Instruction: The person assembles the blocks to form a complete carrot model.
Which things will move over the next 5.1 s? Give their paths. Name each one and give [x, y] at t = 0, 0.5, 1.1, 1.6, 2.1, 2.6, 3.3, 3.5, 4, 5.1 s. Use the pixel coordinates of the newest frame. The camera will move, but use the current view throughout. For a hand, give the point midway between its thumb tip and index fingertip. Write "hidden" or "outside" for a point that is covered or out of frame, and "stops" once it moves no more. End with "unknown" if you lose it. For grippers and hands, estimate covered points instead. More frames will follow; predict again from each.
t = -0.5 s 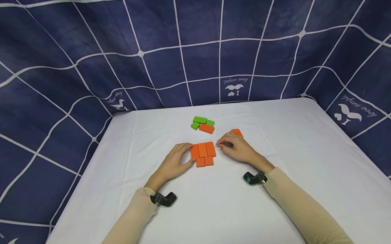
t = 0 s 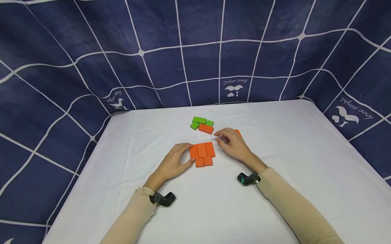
orange rectangular block: [206, 129] [206, 129] [208, 132] [203, 137] [201, 157] [204, 170] stops
orange triangular block: [238, 134] [238, 134] [238, 134] [238, 134] [238, 134] [238, 134] [238, 134] [238, 134] [234, 134] [214, 154]
right hand: [214, 138] [209, 131] [210, 134] [207, 140] [207, 160] [209, 173] [209, 171] [216, 153] [237, 135] [219, 157]

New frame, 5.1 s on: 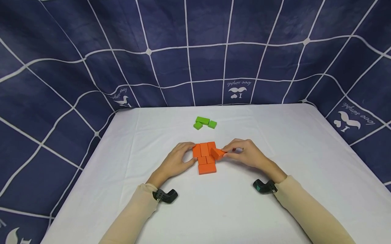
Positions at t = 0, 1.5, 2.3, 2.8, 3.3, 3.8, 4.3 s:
orange triangular block: [218, 154] [208, 175] stops
green rectangular block: [203, 120] [203, 120] [202, 120] [203, 121] [201, 139] stops
right hand: [223, 156] [212, 143] [205, 120] [206, 122] [205, 138] [208, 132] [214, 125]

